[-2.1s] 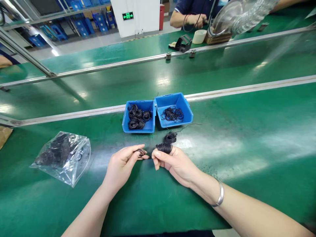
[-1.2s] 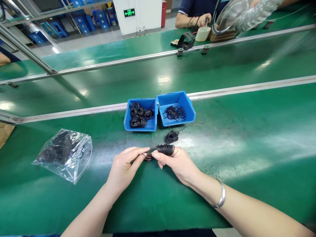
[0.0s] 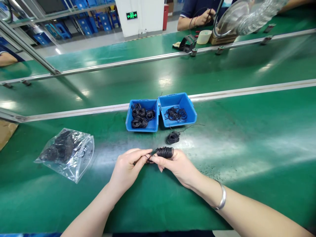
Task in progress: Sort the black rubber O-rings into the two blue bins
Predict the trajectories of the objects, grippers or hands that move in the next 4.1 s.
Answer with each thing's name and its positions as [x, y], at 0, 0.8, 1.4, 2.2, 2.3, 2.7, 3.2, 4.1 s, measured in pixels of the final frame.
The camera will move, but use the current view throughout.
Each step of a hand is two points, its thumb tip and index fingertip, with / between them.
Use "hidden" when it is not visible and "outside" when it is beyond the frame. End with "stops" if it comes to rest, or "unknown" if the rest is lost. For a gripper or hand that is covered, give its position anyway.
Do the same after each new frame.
clear plastic bag of O-rings: [67, 152] [67, 152] [67, 152] [62, 149] [63, 146] [63, 147] [60, 144] [65, 162]
few loose black O-rings: [150, 157] [135, 159] [149, 162] hidden hidden hidden hidden hidden
left hand: [145, 155]/[152, 151] [133, 159]/[136, 158] [145, 160]/[151, 158] [80, 157]/[84, 152] [83, 156]/[83, 151] [68, 158]/[73, 153] [71, 152]/[73, 151] [138, 180]/[144, 180]
right hand: [153, 159]/[153, 162] [156, 153]/[154, 156] [151, 164]/[157, 173] [154, 159]/[155, 166] [154, 159]/[157, 166] [153, 160]/[158, 168] [152, 161]/[159, 170] [153, 161]/[150, 167]

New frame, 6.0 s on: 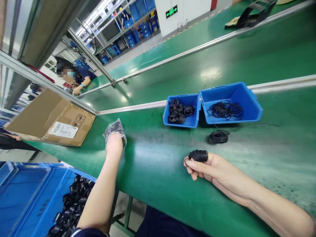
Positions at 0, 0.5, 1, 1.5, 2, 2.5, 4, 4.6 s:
stack of black O-rings: [198, 155] [198, 156] [199, 155] [207, 148] [212, 147] [208, 149] [212, 145] [207, 150]
clear plastic bag of O-rings: hidden [120, 135] [123, 135] [127, 134] stops
few loose black O-rings: hidden hidden hidden [176, 146] [184, 148] [185, 150] [176, 148] [184, 153]
right hand: [187, 163]/[189, 168] [187, 163]/[188, 169] [188, 162]/[189, 167] [195, 153]/[191, 155] [196, 148]/[199, 156] [193, 152]/[191, 151] [199, 147]/[197, 152] [194, 153]/[190, 153]

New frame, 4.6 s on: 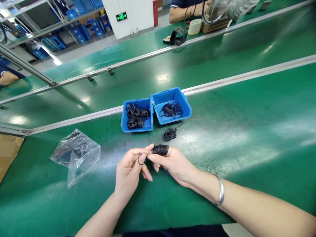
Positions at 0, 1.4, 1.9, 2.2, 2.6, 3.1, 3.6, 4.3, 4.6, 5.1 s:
clear plastic bag of O-rings: [77, 154] [71, 143] [69, 142] [67, 144] [66, 143] [65, 145] [66, 145] [67, 147] [68, 146] [70, 147]
left hand: [145, 153]/[147, 154] [82, 148]/[82, 145] [79, 146]/[78, 144] [77, 149]/[77, 147] [75, 147]/[78, 141] [75, 157]/[78, 155] [70, 158]/[71, 155] [68, 159]/[69, 159] [71, 160]/[72, 162] [79, 158]/[80, 160]
right hand: [150, 156]/[148, 156] [149, 159]/[153, 162] [149, 160]/[153, 164] [148, 160]/[154, 166] [148, 160]/[158, 169] stops

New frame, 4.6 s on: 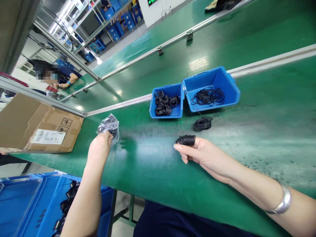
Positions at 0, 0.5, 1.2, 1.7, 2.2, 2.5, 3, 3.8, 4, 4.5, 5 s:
stack of black O-rings: [186, 140] [186, 140] [186, 140] [188, 140] [191, 137] [190, 137] [179, 145] [160, 158] [164, 156] [154, 143] [151, 142]
black O-ring bundle on tie wire: [202, 124] [202, 124] [202, 124] [202, 124] [202, 124] [202, 124] [202, 124] [202, 124] [202, 124] [202, 125] [220, 144]
few loose black O-rings: hidden [114, 139] [115, 139] [128, 146] [180, 146] [179, 143] hidden hidden hidden hidden hidden
left hand: [111, 137]/[112, 139] [117, 136]/[117, 138] [117, 135]/[118, 135] [124, 150]/[123, 150] [178, 145]/[175, 149] [177, 142]/[174, 145] [194, 167]/[207, 152] [179, 164]/[178, 160] [180, 165]/[177, 158] [168, 143]/[167, 141] [164, 140]/[166, 140]
right hand: [175, 146]/[186, 156] [175, 146]/[186, 157] [175, 146]/[186, 157] [176, 146]/[185, 156] [183, 142]/[182, 148] [184, 140]/[181, 148] [173, 167]/[172, 164] [161, 182]/[153, 174] [164, 171]/[163, 180] [192, 125]/[198, 118] [214, 141]/[213, 144]

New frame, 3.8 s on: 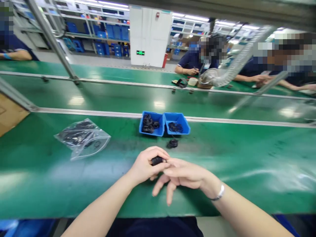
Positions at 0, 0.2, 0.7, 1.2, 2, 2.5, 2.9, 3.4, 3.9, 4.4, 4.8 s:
stack of black O-rings: [157, 161] [157, 160] [148, 151] [147, 149] [150, 152] [150, 154] [147, 150] [142, 153] [163, 150] [169, 148] [162, 147]
black O-ring bundle on tie wire: [172, 144] [172, 144] [172, 144] [179, 158] [175, 165] [166, 167] [162, 171] [154, 179] [157, 177] [159, 165] [161, 156]
left hand: [169, 165]/[168, 162] [170, 165]/[167, 161] [160, 151]/[158, 150] [159, 148]/[157, 149] [155, 144]/[156, 149] [161, 152]/[159, 153] [146, 137]/[151, 137] [140, 133]/[149, 134] [159, 116]/[174, 127] [170, 138]/[177, 139] [156, 141]/[163, 135]
right hand: [165, 174]/[153, 173] [163, 169]/[159, 178] [173, 141]/[174, 137] [181, 153]/[179, 156] [180, 157]/[177, 159] [169, 158]/[166, 161] [159, 161]/[159, 163] [153, 168]/[151, 170] [167, 166]/[160, 166] [174, 157]/[166, 156] [173, 148]/[167, 151]

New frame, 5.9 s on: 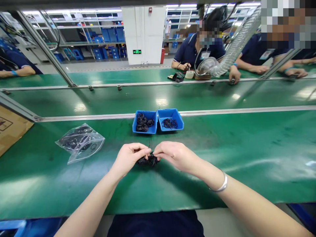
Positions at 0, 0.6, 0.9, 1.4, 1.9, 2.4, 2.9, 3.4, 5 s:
stack of black O-rings: [143, 160] [139, 157] [139, 155] [140, 155] [141, 156] [143, 156] [143, 156] [147, 149] hidden
black O-ring bundle on tie wire: [153, 160] [150, 159] [149, 157] [150, 161] [152, 160] [154, 158] [152, 156] [152, 144] hidden
left hand: [151, 150]/[150, 156] [149, 154]/[152, 146] [151, 153]/[152, 150] [150, 150]/[153, 146] [153, 154]/[156, 151] [153, 156]/[155, 151] [152, 153]/[154, 153] [149, 155]/[155, 153] unknown
right hand: [157, 154]/[154, 157] [154, 151]/[149, 152] [157, 152]/[148, 151] [160, 155]/[151, 153] [163, 155]/[152, 152] [162, 155]/[153, 153] [161, 153]/[154, 154] [157, 154]/[157, 147] unknown

